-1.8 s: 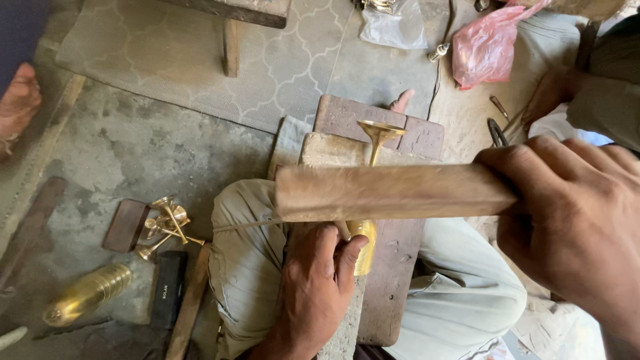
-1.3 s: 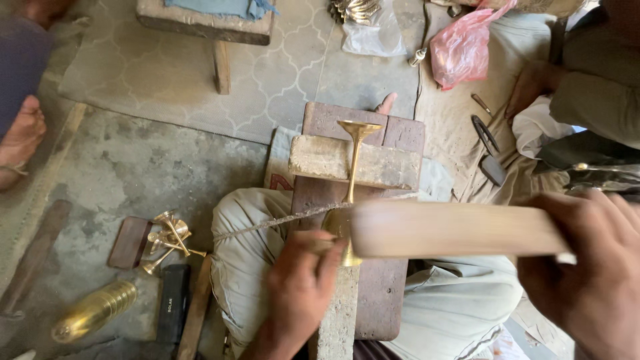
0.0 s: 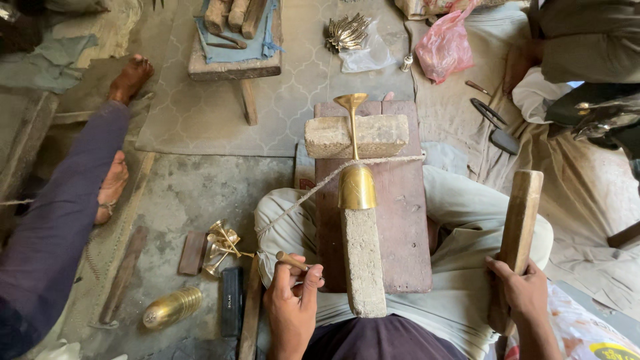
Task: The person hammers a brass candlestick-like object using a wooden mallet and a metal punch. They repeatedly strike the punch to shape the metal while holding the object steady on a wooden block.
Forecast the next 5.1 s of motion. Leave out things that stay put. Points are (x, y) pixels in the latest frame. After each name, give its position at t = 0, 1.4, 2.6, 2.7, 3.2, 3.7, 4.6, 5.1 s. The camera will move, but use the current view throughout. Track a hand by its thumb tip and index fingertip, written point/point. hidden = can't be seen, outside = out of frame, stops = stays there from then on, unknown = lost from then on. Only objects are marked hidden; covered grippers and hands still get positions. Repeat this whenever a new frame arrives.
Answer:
wooden mallet stick: (516, 245) (513, 253) (455, 130) (427, 118) (426, 129) (464, 147) (514, 198) (507, 188)
metal punch: (297, 263) (297, 226) (337, 183) (338, 183) (354, 176) (371, 168) (405, 167) (405, 168)
left hand: (317, 267)/(304, 261) (319, 228)/(305, 224) (362, 184)/(346, 183) (362, 184)/(347, 183) (368, 185)/(360, 179) (387, 176)/(372, 167) (398, 186)/(402, 165) (398, 190)/(405, 167)
right hand: (492, 262)/(497, 264) (496, 270)/(510, 271) (483, 149)/(478, 114) (468, 134)/(457, 91) (454, 133)/(442, 98) (488, 149)/(485, 126) (496, 212)/(517, 192) (486, 209)/(495, 193)

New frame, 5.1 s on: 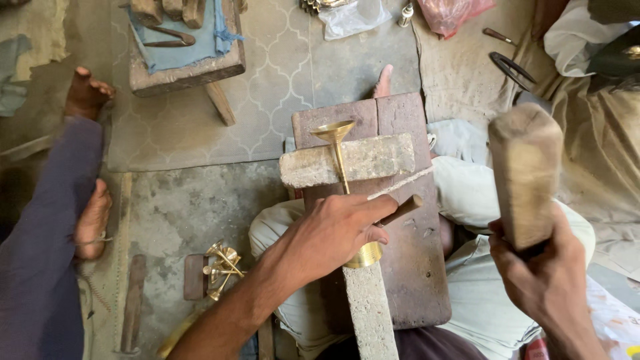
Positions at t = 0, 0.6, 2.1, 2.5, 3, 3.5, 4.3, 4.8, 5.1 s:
wooden mallet stick: (529, 210) (522, 200) (486, 228) (494, 215) (516, 165) (503, 188) (502, 268) (548, 214) (564, 191)
metal punch: (398, 212) (392, 219) hidden hidden (361, 206) (395, 187) (431, 231) (394, 199) (405, 194)
left hand: (391, 244)/(398, 209) (373, 242)/(385, 216) (353, 241)/(344, 238) (357, 239)/(349, 230) (382, 226)/(360, 216) (395, 219)/(382, 203) (410, 231)/(416, 229) (403, 229)/(398, 189) (401, 227)/(400, 186)
right hand: (503, 236)/(514, 216) (504, 235)/(511, 205) (485, 212)/(476, 184) (505, 210)/(497, 168) (545, 179)/(543, 139) (531, 211)/(529, 176) (466, 292)/(479, 277) (515, 238)/(536, 221) (537, 218)/(564, 189)

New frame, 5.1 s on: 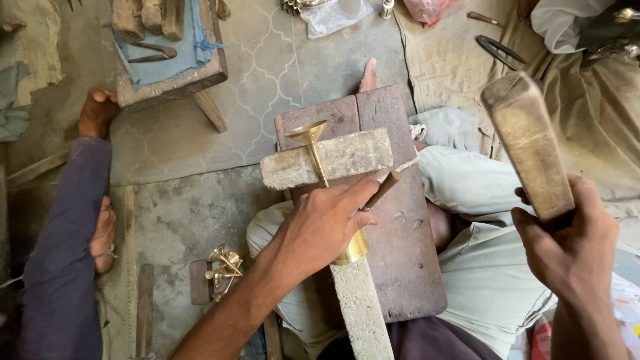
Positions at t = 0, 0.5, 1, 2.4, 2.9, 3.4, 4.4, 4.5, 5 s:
wooden mallet stick: (543, 180) (468, 171) (494, 199) (498, 187) (515, 165) (296, 215) (423, 150) (428, 136) (515, 132)
metal punch: (380, 191) (356, 201) (360, 181) (361, 204) (301, 234) (311, 231) (330, 225) (330, 216) (360, 205)
left hand: (377, 223)/(375, 183) (367, 219)/(353, 200) (371, 208)/(355, 193) (369, 232)/(353, 213) (326, 234)/(311, 229) (326, 239)/(320, 238) (347, 233)/(332, 231) (350, 234)/(333, 231) (369, 235)/(353, 222)
right hand: (517, 209)/(543, 178) (494, 181)/(481, 159) (515, 219)/(514, 189) (512, 202)/(515, 173) (498, 199)/(518, 156) (336, 193)/(286, 158) (465, 145)/(420, 114) (464, 146)/(423, 106) (514, 166)/(503, 132)

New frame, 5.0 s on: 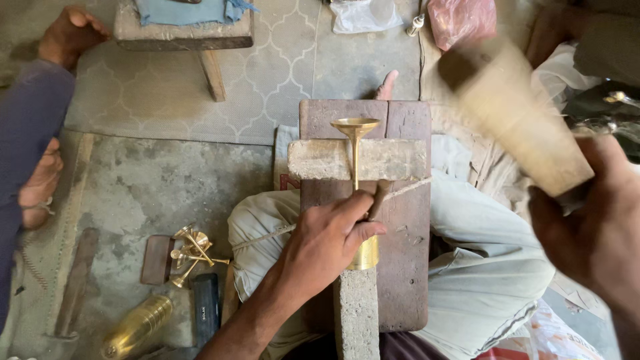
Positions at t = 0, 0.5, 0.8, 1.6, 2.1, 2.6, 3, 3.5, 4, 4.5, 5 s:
wooden mallet stick: (545, 155) (551, 225) (581, 217) (473, 165) (407, 196) (479, 173) (516, 185) (529, 244) (492, 173) (460, 165) (487, 150)
metal punch: (378, 201) (393, 208) (415, 217) (359, 201) (356, 206) (354, 210) (376, 203) (405, 218) (344, 211) (353, 209) (321, 187)
left hand: (385, 232)/(367, 217) (388, 233)/(388, 212) (392, 237)/(405, 215) (370, 226)/(351, 211) (345, 230)/(335, 225) (365, 229)/(353, 218) (381, 229)/(373, 207) (381, 223)/(397, 213) (367, 226)/(350, 221) (374, 231)/(354, 223) (351, 201)/(331, 199)
right hand: (537, 185)/(533, 153) (532, 239)/(553, 212) (525, 240)/(550, 215) (519, 181)/(506, 142) (457, 203)/(428, 154) (555, 188)/(530, 135) (556, 206)/(556, 172) (511, 256)/(527, 237) (517, 193)/(525, 158) (511, 177)/(498, 141) (516, 176)/(519, 130)

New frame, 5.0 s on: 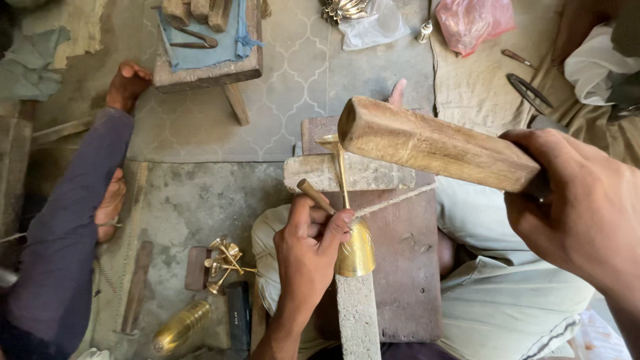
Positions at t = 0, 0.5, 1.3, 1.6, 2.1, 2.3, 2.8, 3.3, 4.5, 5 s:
wooden mallet stick: (480, 158) (418, 133) (445, 130) (449, 132) (476, 153) (482, 156) (502, 165) (502, 203) (489, 207) (505, 196)
metal punch: (319, 199) (323, 201) (339, 197) (343, 196) (356, 199) (360, 199) (376, 195) (397, 201) (395, 188) (390, 187)
left hand: (347, 212)/(330, 210) (350, 209)/(334, 209) (362, 212)/(343, 216) (366, 212)/(345, 214) (374, 214)/(353, 215) (377, 216)/(354, 216) (386, 220)/(370, 202) (392, 226)/(387, 202) (391, 213)/(384, 193) (388, 217)/(373, 199)
right hand: (514, 184)/(512, 135) (447, 125)/(438, 101) (482, 130)/(460, 107) (492, 145)/(478, 126) (508, 161)/(502, 134) (519, 167)/(508, 136) (525, 191)/(520, 159) (518, 221)/(515, 192) (494, 232)/(506, 201) (506, 225)/(508, 195)

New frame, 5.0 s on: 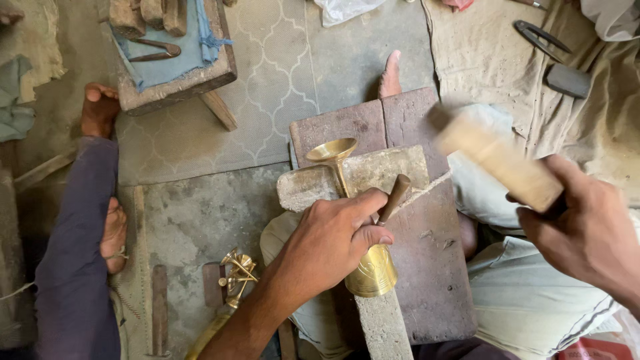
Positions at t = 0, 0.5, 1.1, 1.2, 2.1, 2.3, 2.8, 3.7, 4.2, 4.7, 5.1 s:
wooden mallet stick: (525, 180) (522, 180) (523, 172) (529, 167) (493, 169) (498, 153) (465, 141) (499, 164) (538, 163) (542, 180) (528, 133)
metal punch: (393, 200) (391, 205) (383, 212) (376, 214) (332, 221) (332, 211) (344, 209) (379, 208) (395, 211) (360, 197) (374, 198)
left hand: (395, 236)/(376, 216) (394, 242)/(376, 218) (387, 249)/(366, 229) (385, 251)/(363, 230) (363, 237)/(349, 231) (362, 228)/(345, 230) (369, 225)/(349, 227) (393, 235)/(371, 215) (402, 245)/(385, 220) (381, 226)/(366, 215) (388, 233)/(369, 207)
right hand: (529, 213)/(529, 178) (532, 208)/(530, 171) (544, 202)/(542, 169) (539, 196)/(534, 161) (540, 184)/(521, 135) (557, 172)/(546, 125) (505, 143)/(490, 109) (537, 177)/(526, 143) (535, 206)/(533, 176) (534, 211)/(547, 181) (510, 191)/(522, 156)

